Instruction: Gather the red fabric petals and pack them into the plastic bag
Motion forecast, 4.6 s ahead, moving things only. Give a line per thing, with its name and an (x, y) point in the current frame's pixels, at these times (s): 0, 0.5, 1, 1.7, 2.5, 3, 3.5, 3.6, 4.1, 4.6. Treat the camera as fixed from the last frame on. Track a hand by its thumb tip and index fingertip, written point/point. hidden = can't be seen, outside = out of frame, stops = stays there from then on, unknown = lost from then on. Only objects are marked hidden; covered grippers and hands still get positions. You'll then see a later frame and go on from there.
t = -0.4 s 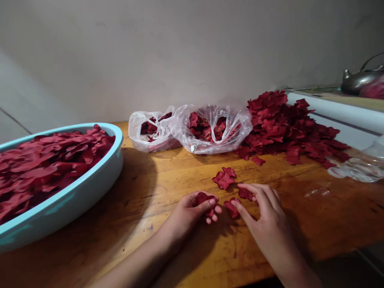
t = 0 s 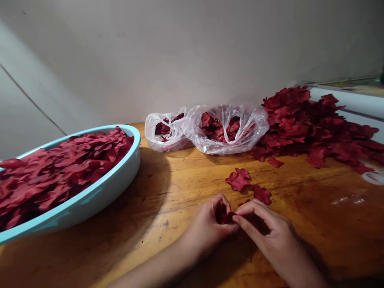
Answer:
small bunch of red fabric petals: (224, 214) (230, 210) (223, 207) (217, 203) (216, 202) (219, 200) (218, 196) (219, 196) (221, 202) (230, 199)
left hand: (245, 225)/(227, 216) (239, 210)/(225, 218) (237, 207)/(219, 212) (229, 196)/(217, 205) (227, 195)/(218, 208) (232, 198)/(225, 216) (226, 194)/(226, 198) (228, 197)/(221, 202) (231, 205)/(220, 210) (215, 192)/(217, 191)
right hand: (237, 216)/(236, 219) (235, 217)/(238, 220) (250, 201)/(247, 188) (228, 207)/(229, 203) (221, 209)/(222, 204) (233, 200)/(233, 199) (271, 188)/(270, 184) (283, 189)/(284, 186) (231, 200)/(225, 197) (259, 186)/(254, 179)

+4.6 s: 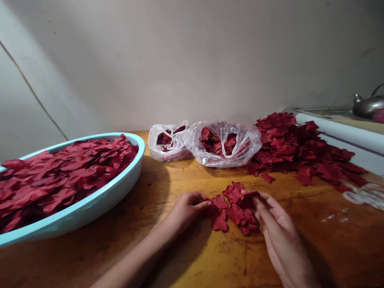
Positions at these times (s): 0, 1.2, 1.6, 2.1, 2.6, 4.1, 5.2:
left hand: (213, 204)/(214, 203) (224, 208)/(223, 218) (222, 210)/(215, 226) (221, 208)/(219, 221) (222, 209)/(218, 216) (219, 204)/(219, 201) (229, 213)/(222, 209)
right hand: (253, 199)/(249, 192) (238, 204)/(235, 201) (227, 212)/(226, 211) (226, 215)/(228, 215) (231, 213)/(230, 206) (237, 208)/(237, 198) (229, 216)/(228, 217)

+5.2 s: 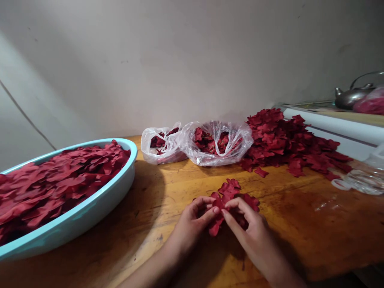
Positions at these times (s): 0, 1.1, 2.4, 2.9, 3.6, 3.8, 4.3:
small bunch of red fabric petals: (222, 206) (222, 205) (223, 210) (221, 204) (225, 209) (226, 210) (217, 216)
left hand: (223, 209)/(217, 206) (225, 209)/(221, 214) (222, 215)/(223, 216) (222, 211)/(209, 223) (214, 217)/(209, 207) (198, 191)/(203, 188) (209, 198)/(206, 205)
right hand: (225, 213)/(224, 214) (227, 210)/(226, 205) (229, 211)/(228, 220) (223, 216)/(221, 208) (244, 199)/(243, 187) (243, 200)/(240, 189) (203, 197)/(203, 193)

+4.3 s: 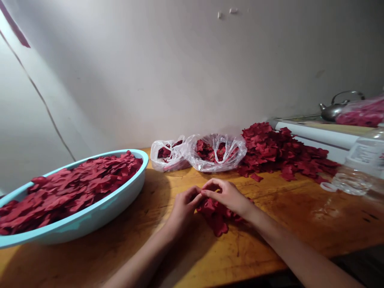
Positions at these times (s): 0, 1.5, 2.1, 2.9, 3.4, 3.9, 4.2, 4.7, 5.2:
small bunch of red fabric petals: (215, 208) (216, 206) (214, 206) (219, 207) (223, 205) (224, 206) (219, 206) stops
left hand: (208, 194)/(206, 201) (208, 191)/(210, 190) (207, 192)/(197, 198) (201, 187)/(197, 196) (206, 211)/(207, 212) (209, 205)/(205, 204) (211, 192)/(211, 187) (208, 190)/(206, 196) (211, 192)/(209, 200)
right hand: (203, 191)/(203, 190) (212, 186)/(210, 188) (209, 190)/(210, 187) (215, 184)/(218, 183) (220, 178)/(223, 178) (218, 178)/(219, 179) (211, 185)/(209, 188) (214, 185)/(212, 179) (210, 190)/(212, 193)

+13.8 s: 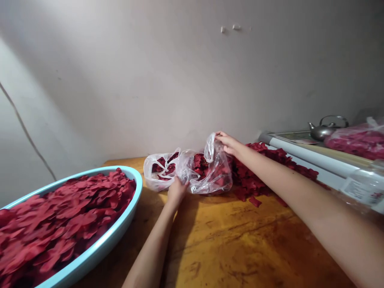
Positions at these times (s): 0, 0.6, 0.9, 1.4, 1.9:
larger clear plastic bag of red petals: (205, 170) (201, 173) (193, 176) (193, 179) (196, 176)
left hand: (186, 181)/(181, 178) (168, 167)/(170, 166) (161, 158)/(163, 159) (164, 158)/(164, 160) (168, 158)/(166, 161)

